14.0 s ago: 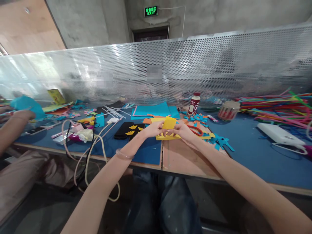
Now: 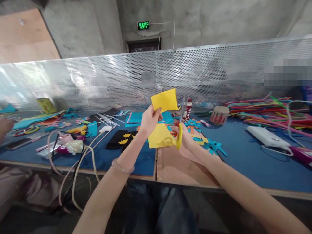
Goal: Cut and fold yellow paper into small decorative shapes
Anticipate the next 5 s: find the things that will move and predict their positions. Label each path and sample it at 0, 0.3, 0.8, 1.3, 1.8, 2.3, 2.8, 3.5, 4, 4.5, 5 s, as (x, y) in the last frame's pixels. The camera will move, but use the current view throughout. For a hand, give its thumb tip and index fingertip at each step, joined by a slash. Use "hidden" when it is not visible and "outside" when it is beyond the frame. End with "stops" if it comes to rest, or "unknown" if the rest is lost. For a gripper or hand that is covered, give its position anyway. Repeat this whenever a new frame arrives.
small yellow paper piece: (165, 101) (149, 95) (161, 102) (163, 105) (165, 106) (166, 106) (166, 106) (165, 106) (163, 108) stops
scissors with yellow and red handles: (181, 123) (173, 129) (171, 125) (170, 126) (170, 126) (170, 126) (170, 126) (171, 126) (169, 127) stops
left hand: (162, 108)/(161, 111) (149, 103)/(147, 105) (161, 109)/(158, 110) (162, 112)/(160, 113) (162, 114)/(162, 114) (163, 114)/(162, 114) (163, 114)/(162, 115) (162, 114)/(162, 115) (158, 111)/(159, 113) stops
right hand: (172, 127)/(174, 126) (170, 134)/(171, 132) (168, 133)/(168, 131) (167, 134)/(167, 133) (167, 134)/(167, 132) (168, 136)/(168, 133) (170, 136)/(172, 136) (170, 134)/(172, 136) (168, 136)/(171, 138) (165, 137)/(167, 137) (167, 135)/(168, 138)

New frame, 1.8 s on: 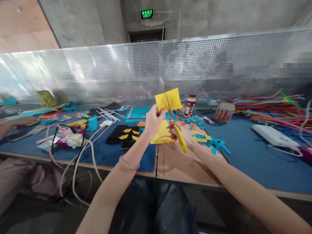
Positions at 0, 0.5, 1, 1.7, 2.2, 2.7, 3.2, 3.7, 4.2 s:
left hand: (165, 109)/(164, 109) (165, 109)/(164, 109) (165, 109)/(164, 110) (164, 109)/(164, 111) (161, 105)/(161, 108) stops
right hand: (169, 131)/(169, 129) (170, 132)/(170, 130) (172, 132)/(174, 133) (172, 131)/(174, 133) (170, 132)/(173, 134) (167, 133)/(169, 133) (169, 131)/(170, 134) stops

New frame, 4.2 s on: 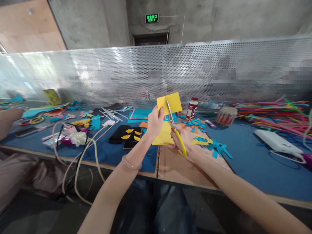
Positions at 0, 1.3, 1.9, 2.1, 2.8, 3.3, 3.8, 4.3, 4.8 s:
small yellow paper piece: (169, 104) (169, 106) (155, 105) (155, 107) (164, 116) (169, 125) (173, 128) (175, 127) (175, 126)
scissors with yellow and red handles: (173, 125) (175, 125) (178, 126) (172, 134) (172, 143) stops
left hand: (163, 108)/(164, 111) (165, 109)/(165, 112) (156, 106)/(158, 106) (156, 107)/(159, 108) (164, 119)/(165, 118) (169, 127)/(167, 123) (173, 126)/(175, 126) (175, 130)/(176, 127) (173, 130)/(174, 125)
right hand: (172, 133)/(173, 138) (173, 129)/(176, 136) (175, 128)/(177, 132) (173, 135)/(177, 138) (188, 132)/(179, 125) (180, 127)/(177, 122) (179, 128)/(178, 125) (179, 127)/(177, 123) (179, 125)/(181, 113)

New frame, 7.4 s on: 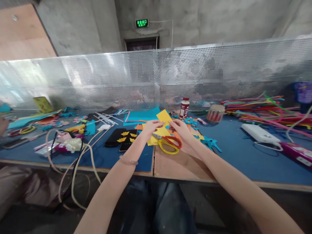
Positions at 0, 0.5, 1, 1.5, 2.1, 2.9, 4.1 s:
small yellow paper piece: (164, 118) (164, 126) (166, 124) (168, 125) (167, 127) (166, 126) (164, 125)
scissors with yellow and red handles: (167, 142) (167, 142) (167, 142) (167, 142) (167, 142) (167, 142) (168, 116)
left hand: (164, 123)/(163, 124) (163, 123)/(164, 123) (166, 122)/(164, 123) (171, 124)/(169, 124) (170, 123)/(170, 125) (171, 128)/(169, 132) (166, 123)/(170, 124)
right hand: (170, 122)/(170, 125) (171, 128)/(173, 131) (177, 118)/(174, 125) (177, 119)/(176, 125) (174, 120)/(175, 126) (172, 120)/(173, 126) (171, 125)/(169, 121)

